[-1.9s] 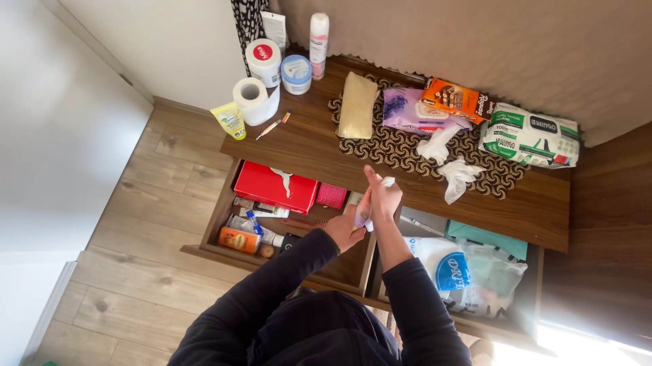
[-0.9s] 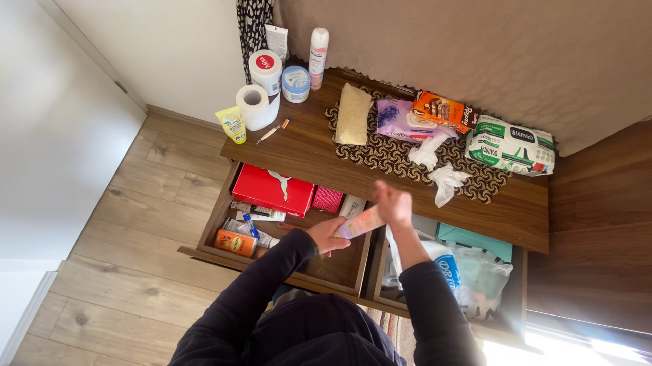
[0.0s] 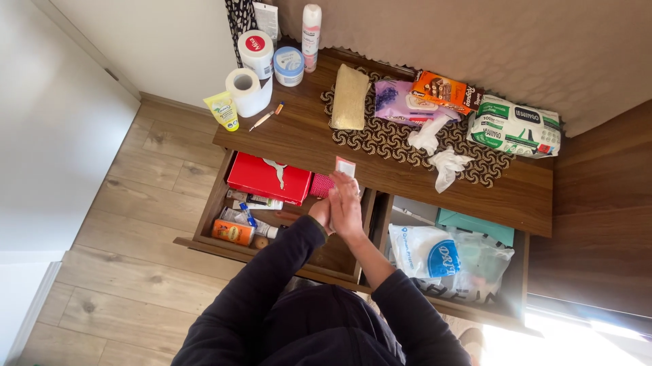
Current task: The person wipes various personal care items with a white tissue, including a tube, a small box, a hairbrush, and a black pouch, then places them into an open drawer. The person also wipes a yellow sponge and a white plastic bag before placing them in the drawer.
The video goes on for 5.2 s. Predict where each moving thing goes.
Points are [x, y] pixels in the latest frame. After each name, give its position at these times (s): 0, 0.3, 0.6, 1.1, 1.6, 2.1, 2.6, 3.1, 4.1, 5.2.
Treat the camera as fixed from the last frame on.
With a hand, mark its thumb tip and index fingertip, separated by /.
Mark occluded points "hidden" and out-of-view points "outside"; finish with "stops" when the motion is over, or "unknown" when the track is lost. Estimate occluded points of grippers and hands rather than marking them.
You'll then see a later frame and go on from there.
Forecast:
pink cosmetic tube: [344, 177] [319, 180] [289, 184] [279, 224] [293, 222] stops
white tissue: hidden [327, 230] [333, 234] [319, 250] [328, 245] [353, 224] [361, 205] [368, 187] [343, 242] [331, 252]
pale yellow pouch: [349, 98] [349, 98] [349, 98] [349, 98] [349, 98] [349, 98] [345, 99] [351, 152] [337, 225] [332, 231]
left hand: [341, 186]/[346, 191] [315, 181]/[329, 191] [292, 204]/[282, 183] [265, 216]/[268, 211] [282, 211]/[283, 206] [348, 146]/[328, 132] [337, 121]/[329, 123] [334, 180]/[328, 178] [344, 219]/[335, 205] [337, 230]/[336, 210]
right hand: [332, 190]/[329, 176] [324, 216]/[316, 206] [334, 211]/[327, 206] [312, 221]/[306, 220] [325, 216]/[320, 214] [355, 198]/[348, 195] [380, 199]/[372, 197] [393, 175]/[378, 174] [329, 240]/[341, 236] [324, 248]/[326, 252]

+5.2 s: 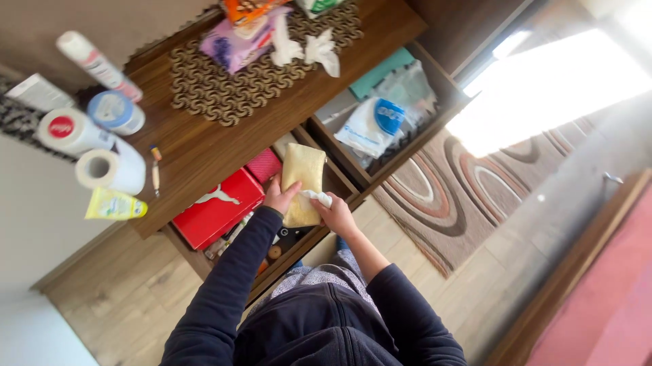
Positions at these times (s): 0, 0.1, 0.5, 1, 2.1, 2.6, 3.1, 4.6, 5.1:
white tissue: [319, 198] [323, 201] [334, 206] [326, 206] [324, 177] [362, 151] [373, 132] [338, 83] [311, 93]
pale yellow pouch: [303, 183] [309, 184] [325, 188] [300, 192] [293, 210] stops
white plastic bag with blue logo: [371, 126] [371, 126] [371, 126] [371, 126] [371, 126] [368, 127] [369, 128] [307, 88] [220, 102]
left hand: [305, 181]/[287, 172] [309, 181]/[293, 170] [323, 183]/[307, 170] [298, 187]/[287, 175] [319, 183]/[317, 169] [347, 158]/[341, 146] [345, 139]/[337, 126] [313, 114]/[294, 117] [233, 127]/[219, 131]
right hand: [311, 202]/[317, 203] [316, 205]/[322, 202] [329, 209]/[337, 201] [325, 213]/[328, 208] [323, 184]/[325, 178] [365, 155]/[363, 151] [374, 136]/[372, 133] [329, 93]/[335, 93] [300, 99]/[308, 101]

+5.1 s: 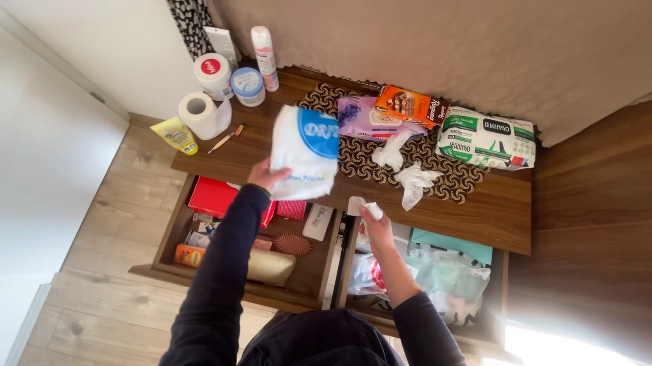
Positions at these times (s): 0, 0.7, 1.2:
white tissue: [373, 210] [365, 216] [360, 218]
white plastic bag with blue logo: [305, 153] [292, 135] [290, 134]
left hand: [297, 173]/[288, 165] [304, 175]/[309, 159] [354, 249]/[358, 205]
right hand: [360, 205]/[365, 212] [353, 212]/[358, 216] [346, 215]/[352, 218]

